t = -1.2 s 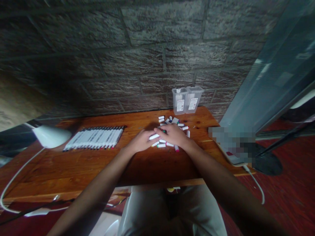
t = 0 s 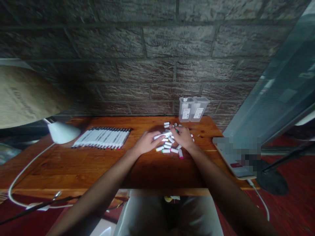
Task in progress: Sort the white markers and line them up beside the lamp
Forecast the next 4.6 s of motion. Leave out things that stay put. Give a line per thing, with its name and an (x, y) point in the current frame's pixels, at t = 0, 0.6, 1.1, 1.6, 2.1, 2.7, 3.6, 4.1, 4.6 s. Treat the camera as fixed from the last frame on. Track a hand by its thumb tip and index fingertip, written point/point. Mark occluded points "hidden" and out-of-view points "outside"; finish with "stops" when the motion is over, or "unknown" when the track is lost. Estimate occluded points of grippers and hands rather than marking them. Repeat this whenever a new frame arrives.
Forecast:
white marker with teal ends: (164, 135) (164, 135) (164, 136) (161, 140) (165, 135) (165, 134) (164, 137) (164, 139) (163, 142)
left hand: (164, 138)/(161, 141) (164, 138)/(161, 141) (164, 139)/(160, 142) (165, 143)/(165, 142) (164, 138)/(162, 140) (164, 138)/(161, 141) (164, 139)/(160, 144) (166, 142)/(161, 146) (166, 146)/(166, 144)
right hand: (170, 126)/(173, 137) (170, 127)/(171, 136) (170, 127)/(172, 137) (163, 136)/(166, 142) (171, 126)/(172, 136) (170, 125)/(173, 136) (169, 128)/(171, 139) (167, 131)/(169, 140) (165, 135)/(169, 144)

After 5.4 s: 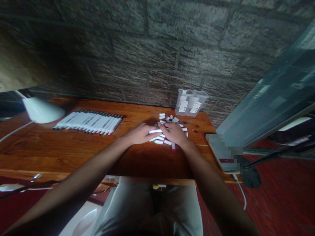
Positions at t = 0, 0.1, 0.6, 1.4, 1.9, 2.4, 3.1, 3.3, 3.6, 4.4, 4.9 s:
left hand: (160, 135)/(155, 137) (160, 135)/(155, 137) (159, 135)/(156, 136) (159, 136)/(159, 134) (160, 137)/(160, 134) (159, 138)/(161, 134) (159, 139)/(161, 135) (159, 139)/(161, 135) (158, 136)/(158, 135) (158, 131)/(156, 133) (158, 131)/(158, 132)

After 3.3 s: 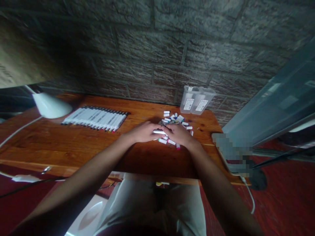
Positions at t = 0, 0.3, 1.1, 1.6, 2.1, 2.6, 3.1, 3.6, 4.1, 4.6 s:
left hand: (164, 138)/(166, 134) (164, 136)/(163, 134) (163, 130)/(161, 132) (164, 130)/(163, 131) (164, 130)/(163, 131) (164, 130)/(162, 131) (164, 131)/(164, 131) (164, 134)/(161, 135) (163, 132)/(163, 132) (164, 130)/(159, 132)
right hand: (163, 129)/(166, 136) (163, 126)/(164, 133) (165, 122)/(165, 131) (164, 122)/(165, 130) (165, 122)/(165, 130) (165, 122)/(165, 130) (165, 123)/(165, 131) (164, 126)/(166, 134) (164, 125)/(166, 133) (165, 123)/(166, 131)

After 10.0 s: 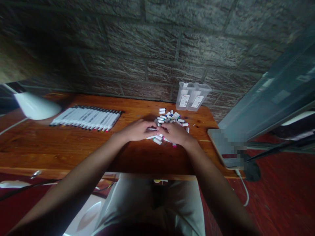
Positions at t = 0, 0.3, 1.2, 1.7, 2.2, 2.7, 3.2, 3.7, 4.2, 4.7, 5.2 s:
white marker with teal ends: (154, 128) (154, 129) (158, 122) (159, 119) (169, 111) (163, 112) (164, 113) (163, 111) (156, 115) (157, 115) (158, 116)
left hand: (159, 134)/(159, 131) (159, 135)/(159, 132) (157, 126)/(157, 127) (158, 124)/(159, 124) (152, 116)/(150, 116) (142, 104)/(144, 115) (147, 112)/(149, 110) (146, 110)/(149, 111) (144, 109)/(141, 120) (147, 112)/(144, 122) (148, 112)/(143, 122)
right hand: (159, 128)/(161, 133) (159, 129)/(161, 133) (162, 117)/(164, 125) (166, 112)/(169, 126) (187, 106)/(188, 118) (183, 107)/(184, 119) (182, 107)/(184, 119) (181, 103)/(182, 116) (169, 110)/(173, 123) stops

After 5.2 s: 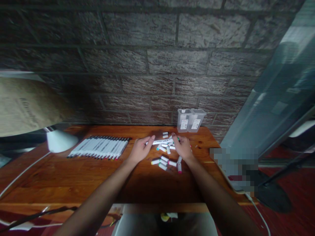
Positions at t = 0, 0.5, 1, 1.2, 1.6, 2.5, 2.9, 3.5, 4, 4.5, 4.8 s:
white marker with teal ends: (163, 141) (163, 142) (163, 142) (163, 142) (163, 142) (164, 143) (164, 144) (165, 144) (161, 147) (167, 143) (164, 143)
left hand: (154, 139)/(150, 148) (155, 140)/(151, 149) (155, 140)/(152, 149) (155, 140)/(153, 149) (155, 140)/(152, 150) (158, 143)/(151, 152) (159, 144)/(152, 154) (159, 145)/(155, 155) (162, 150)/(159, 157) (158, 142)/(156, 149) (159, 144)/(156, 150)
right hand: (173, 134)/(176, 145) (173, 134)/(176, 145) (173, 135)/(176, 145) (173, 134)/(175, 144) (172, 134)/(176, 145) (172, 134)/(174, 145) (171, 135)/(172, 145) (171, 135)/(171, 145) (164, 146)/(166, 155) (176, 132)/(178, 145) (175, 132)/(179, 144)

